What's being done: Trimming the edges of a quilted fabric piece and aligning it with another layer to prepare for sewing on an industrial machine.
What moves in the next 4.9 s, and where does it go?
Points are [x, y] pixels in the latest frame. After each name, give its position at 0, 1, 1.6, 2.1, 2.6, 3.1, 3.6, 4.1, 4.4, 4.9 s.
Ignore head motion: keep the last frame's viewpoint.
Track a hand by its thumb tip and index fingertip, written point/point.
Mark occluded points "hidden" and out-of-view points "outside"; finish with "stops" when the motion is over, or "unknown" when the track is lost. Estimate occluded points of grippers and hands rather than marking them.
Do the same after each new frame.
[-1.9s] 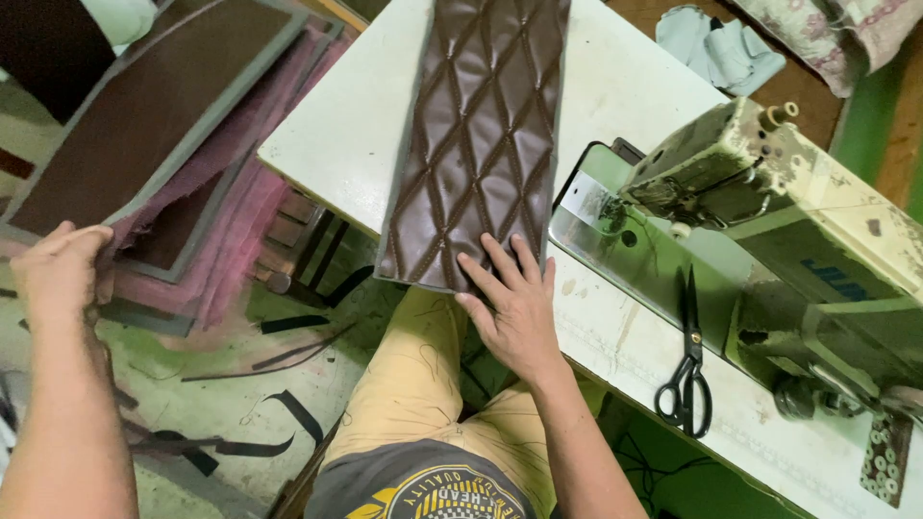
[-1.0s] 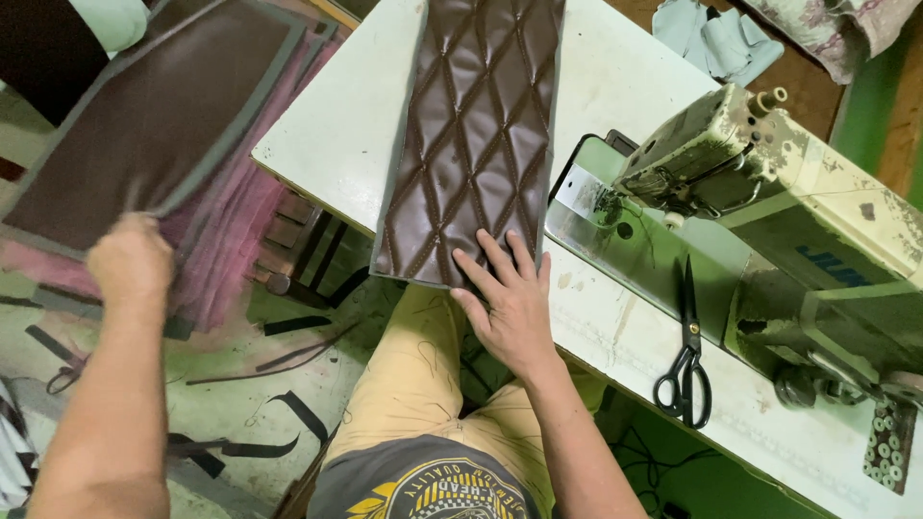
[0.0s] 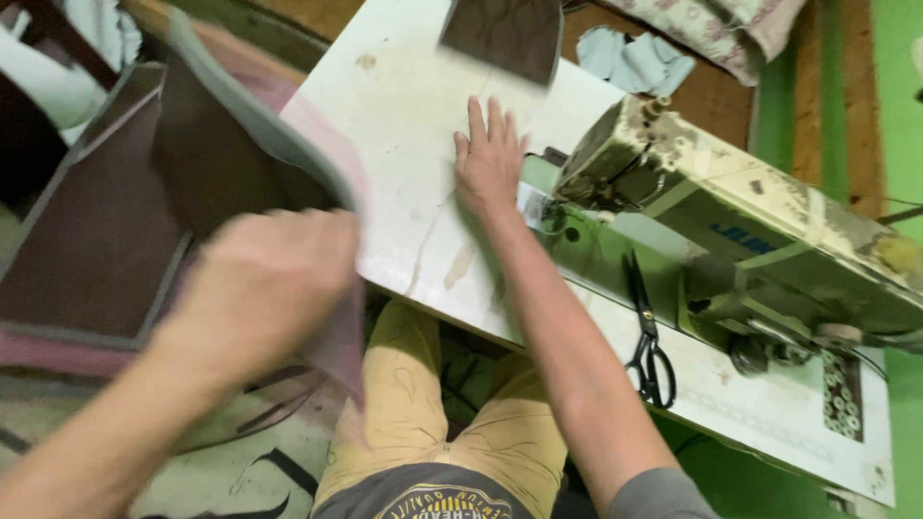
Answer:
smooth brown leather panel with grey foam and pink mesh backing: [260, 173] [385, 241] [402, 249] [381, 177] [430, 132] [451, 127] [449, 113] [451, 132] stops
black tailor's scissors: [648, 334] [648, 334] [648, 334] [648, 334] [648, 334] [648, 334] [648, 320] [856, 466] [865, 453] [863, 439]
left hand: [311, 248]/[319, 264] [353, 157]/[354, 127] [391, 157]/[368, 112] [383, 140]/[372, 114] [489, 257]/[490, 197] [502, 269]/[510, 226] [503, 265]/[495, 171] [513, 268]/[527, 234] [525, 279]/[531, 244] [536, 290]/[545, 255]
right hand: [458, 135]/[473, 99] [545, 299]/[613, 267] [414, 274]/[447, 220] [476, 303]/[509, 258] [516, 281]/[524, 247] [531, 286]/[527, 265] [638, 297]/[637, 308] [890, 428]/[909, 424] [889, 414]/[900, 416] [859, 367]/[853, 366]

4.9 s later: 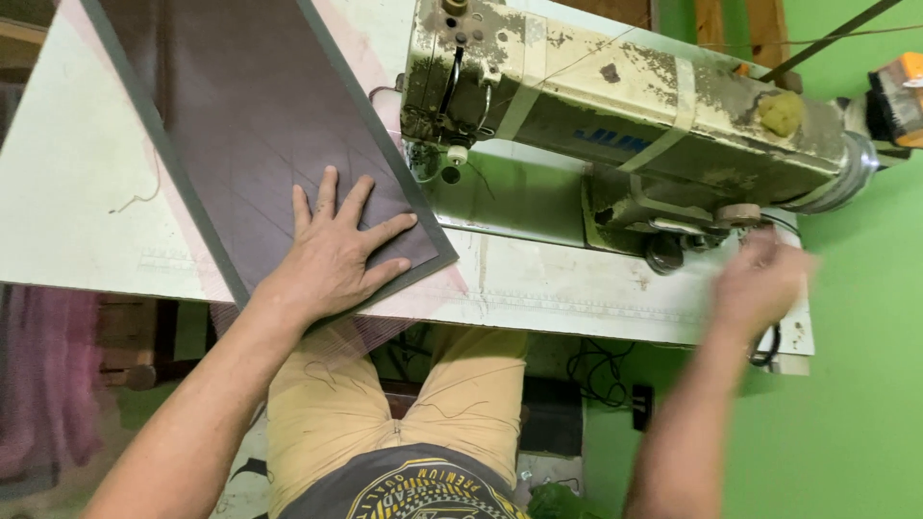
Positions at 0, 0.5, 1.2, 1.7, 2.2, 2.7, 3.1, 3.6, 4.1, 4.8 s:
smooth brown leather panel with grey foam and pink mesh backing: [248, 104] [248, 104] [248, 104] [275, 85] [278, 83] [294, 67] [294, 63] [291, 56] [292, 62] [298, 55]
left hand: [409, 262]/[414, 216] [399, 268]/[403, 226] [396, 264]/[401, 224] [409, 240]/[410, 202] [342, 177]/[365, 129] [406, 207]/[404, 146] [396, 227]/[368, 113] [377, 210]/[379, 147] [377, 210]/[377, 146] [382, 178]/[380, 115]
right hand: [764, 240]/[758, 241] [433, 161]/[458, 145] [448, 165]/[465, 169] [445, 222]/[430, 206] [439, 243]/[419, 213] [444, 231]/[425, 194] [443, 235]/[429, 196] [434, 236]/[426, 198] [436, 235]/[427, 196] [440, 204]/[431, 167]

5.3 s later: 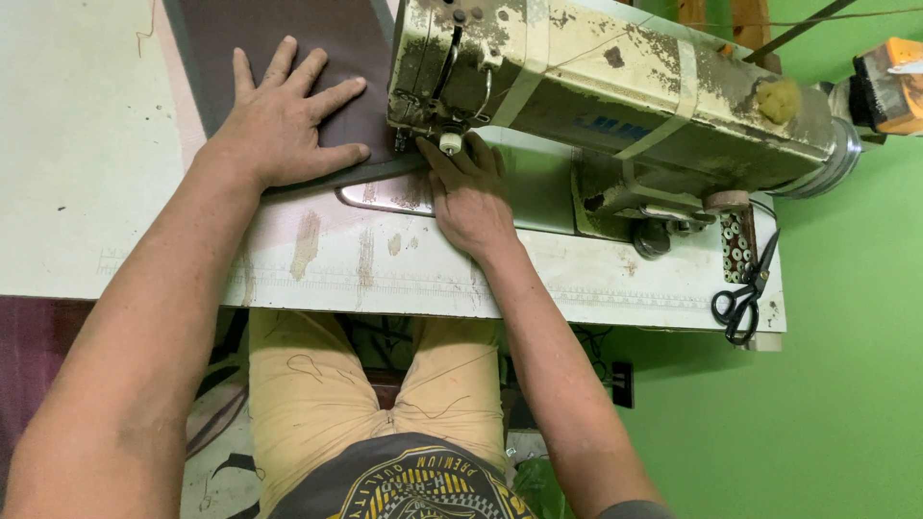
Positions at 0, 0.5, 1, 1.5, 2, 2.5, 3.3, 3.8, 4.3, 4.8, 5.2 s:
smooth brown leather panel with grey foam and pink mesh backing: [274, 20] [275, 7] outside [133, 146] [347, 325] [364, 324] [361, 314] [358, 319] [360, 318] [357, 310] [355, 300]
left hand: [368, 152]/[363, 81] [371, 144]/[363, 74] [375, 134]/[364, 65] [344, 167]/[330, 137] [387, 238]/[378, 154] [406, 242]/[385, 158] [409, 242]/[382, 163] [420, 239]/[390, 150] [421, 236]/[389, 141] [418, 223]/[392, 125] [406, 227]/[397, 179]
right hand: [436, 176]/[421, 140] [435, 171]/[423, 134] [435, 158]/[430, 140] [449, 187]/[457, 210] [422, 205]/[417, 179] [430, 209]/[426, 189] [444, 219]/[438, 189] [438, 215]/[434, 191] [445, 217]/[442, 181] [446, 202]/[443, 171] [499, 220]/[504, 193]

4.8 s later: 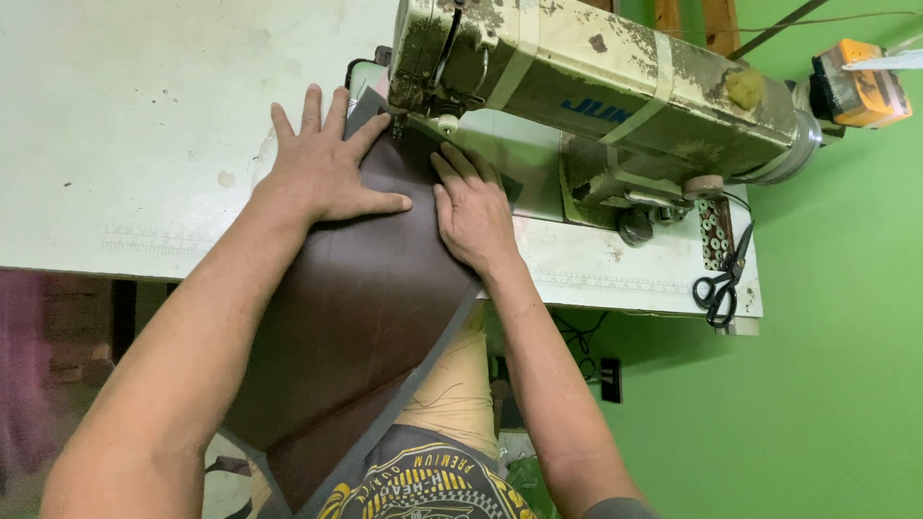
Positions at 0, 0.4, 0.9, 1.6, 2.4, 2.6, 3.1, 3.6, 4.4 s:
smooth brown leather panel with grey foam and pink mesh backing: [353, 291] [352, 281] [367, 281] [362, 292] [365, 288] [363, 289] [362, 284] [355, 246] [348, 207]
left hand: [413, 205]/[387, 113] [402, 209]/[392, 164] [414, 270]/[409, 219] [405, 271]/[374, 210] [349, 260]/[368, 210] [351, 264]/[368, 212] [372, 253]/[367, 198] [377, 206]/[370, 146] [383, 147]/[373, 91]
right hand: [439, 187]/[436, 159] [490, 204]/[494, 178] [619, 235]/[641, 224] [427, 177]/[404, 149] [418, 293]/[389, 272] [433, 295]/[404, 272] [442, 254]/[439, 219] [440, 203]/[439, 171] [441, 159]/[445, 128]

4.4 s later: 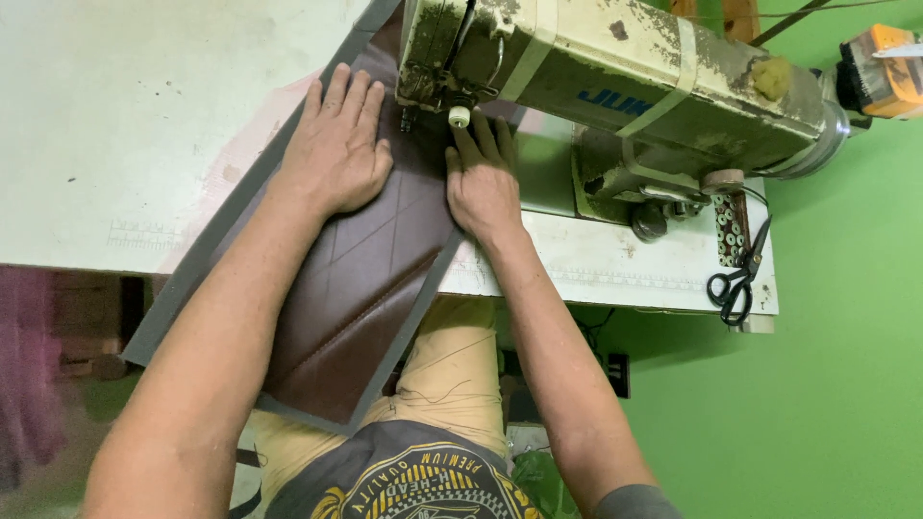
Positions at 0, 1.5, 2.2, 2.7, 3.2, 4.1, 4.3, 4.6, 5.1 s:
smooth brown leather panel with grey foam and pink mesh backing: [353, 202] [354, 171] [357, 167] [353, 167] [353, 166] [358, 138] [361, 122] [364, 102] [364, 81]
left hand: [389, 141]/[380, 82] [413, 346]/[410, 276] [409, 335]/[391, 276] [371, 309]/[362, 270] [370, 294]/[361, 260] [385, 276]/[363, 189] [383, 264]/[361, 176] [385, 245]/[365, 154] [393, 209]/[368, 119]
right hand: [449, 152]/[453, 120] [621, 227]/[642, 211] [433, 182]/[404, 164] [415, 311]/[390, 284] [442, 293]/[428, 256] [434, 225]/[436, 189] [434, 212]/[435, 176] [426, 190]/[432, 162] [439, 162]/[444, 125]

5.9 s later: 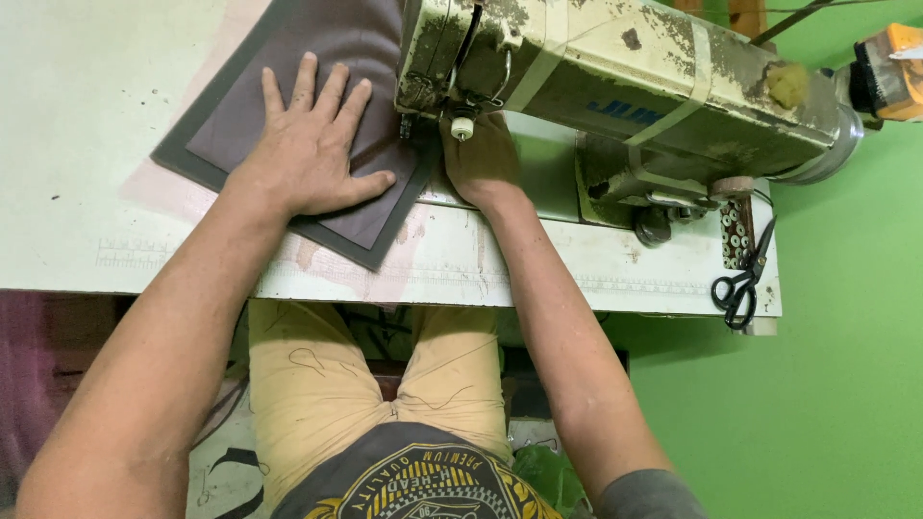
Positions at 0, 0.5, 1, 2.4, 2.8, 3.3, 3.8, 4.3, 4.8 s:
smooth brown leather panel with grey foam and pink mesh backing: [358, 50] [357, 34] [347, 19] [271, 7] [269, 20] [257, 18] outside [149, 289] [342, 313]
left hand: [395, 176]/[366, 81] [394, 145]/[366, 49] [399, 116]/[364, 24] [384, 126]/[389, 84] [401, 163]/[388, 108] [402, 149]/[389, 90] [365, 93]/[362, 47] [338, 224]/[320, 218] [387, 209]/[392, 141]
right hand: [442, 121]/[447, 132] [443, 126]/[478, 154] [478, 156]/[495, 155] [428, 206]/[417, 173] [428, 205]/[420, 174] [429, 194]/[425, 161] [433, 161]/[424, 126] [470, 178]/[475, 190] [451, 209]/[441, 178]

